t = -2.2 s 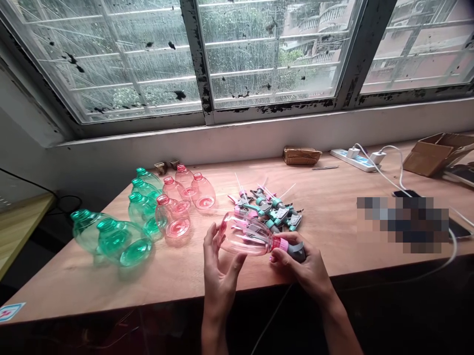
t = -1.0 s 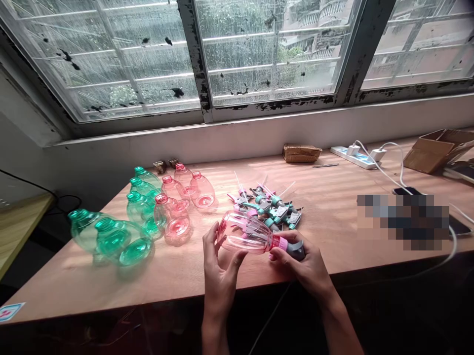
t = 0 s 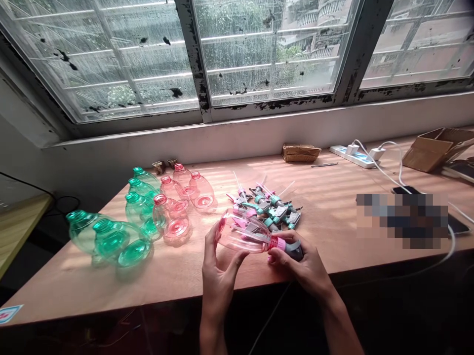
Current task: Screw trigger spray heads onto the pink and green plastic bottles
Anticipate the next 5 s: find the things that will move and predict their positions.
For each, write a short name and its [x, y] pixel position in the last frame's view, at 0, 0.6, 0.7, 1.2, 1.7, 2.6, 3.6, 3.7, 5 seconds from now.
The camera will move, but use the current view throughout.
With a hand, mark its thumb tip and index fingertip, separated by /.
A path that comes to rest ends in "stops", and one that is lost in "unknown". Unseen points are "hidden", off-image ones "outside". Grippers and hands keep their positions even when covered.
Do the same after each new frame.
right hand: [271, 250]/[270, 239] [271, 247]/[269, 241] [272, 246]/[270, 240] [274, 245]/[272, 239] [274, 248]/[272, 245] [280, 240]/[277, 238] stops

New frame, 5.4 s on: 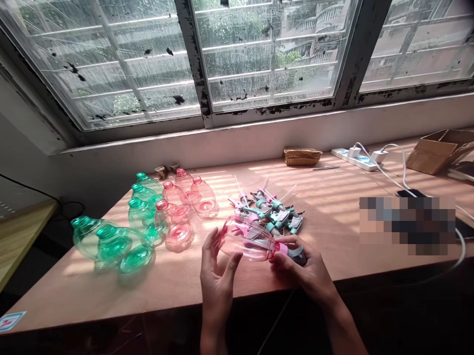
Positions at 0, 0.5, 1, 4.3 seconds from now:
pink plastic bottle: [247, 241] [249, 238] [240, 248] [319, 172]
pink and grey trigger spray head: [295, 253] [297, 253] [291, 258] [326, 149]
left hand: [236, 249]/[217, 228] [239, 252]/[221, 228] [232, 245]/[220, 229] [151, 240]/[84, 256]
right hand: [274, 252]/[275, 244] [276, 252]/[275, 242] [269, 264]/[269, 247] [268, 224]/[256, 211]

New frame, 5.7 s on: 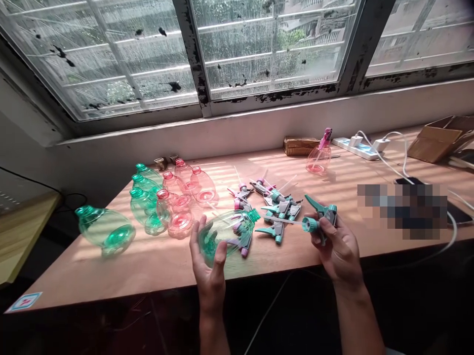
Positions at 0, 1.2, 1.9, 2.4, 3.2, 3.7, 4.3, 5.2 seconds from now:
green plastic bottle: [224, 235] [243, 228] [241, 235] [246, 225] [247, 229] [249, 228] [244, 234] [245, 232]
green and grey trigger spray head: [323, 219] [301, 228] [299, 237] [300, 232] [306, 237] [308, 235] [302, 240] [304, 239]
left hand: [222, 239]/[199, 221] [234, 240]/[219, 218] [232, 236]/[223, 220] [239, 242]/[222, 221] [239, 241]/[227, 218] [245, 246]/[227, 223] [235, 237]/[226, 221] [230, 237]/[221, 227]
right hand: [321, 217]/[318, 207] [277, 229]/[281, 226] [270, 246]/[272, 236] [273, 236]/[275, 228] [275, 239]/[277, 235] [278, 236]/[281, 233] [271, 244]/[274, 234] [272, 242]/[273, 232]

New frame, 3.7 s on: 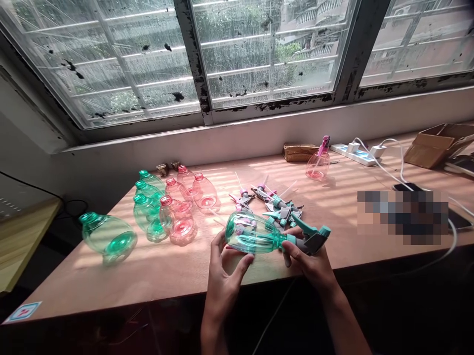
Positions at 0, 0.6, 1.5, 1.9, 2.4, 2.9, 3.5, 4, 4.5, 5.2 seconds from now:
left hand: [248, 253]/[229, 229] [238, 243]/[228, 227] [234, 244]/[224, 233] [243, 247]/[231, 226] [236, 245]/[228, 236] [239, 246]/[229, 228] [239, 245]/[230, 236] [242, 247]/[232, 234] [247, 248]/[233, 227] [250, 249]/[238, 233]
right hand: [281, 242]/[283, 239] [274, 251]/[277, 241] [275, 249]/[276, 238] [280, 240]/[280, 235] [278, 246]/[277, 239] [279, 243]/[279, 237] [280, 242]/[280, 237] [282, 237]/[283, 236] [280, 242]/[280, 237] [284, 239]/[284, 236]

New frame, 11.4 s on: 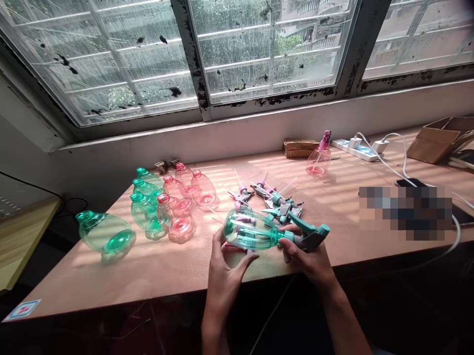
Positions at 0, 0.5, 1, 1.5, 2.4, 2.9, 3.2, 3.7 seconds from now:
left hand: [254, 249]/[230, 226] [238, 242]/[231, 227] [246, 245]/[235, 226] [236, 241]/[231, 231] [239, 243]/[229, 227] [245, 245]/[236, 226] [252, 248]/[236, 226] [243, 245]/[230, 223]

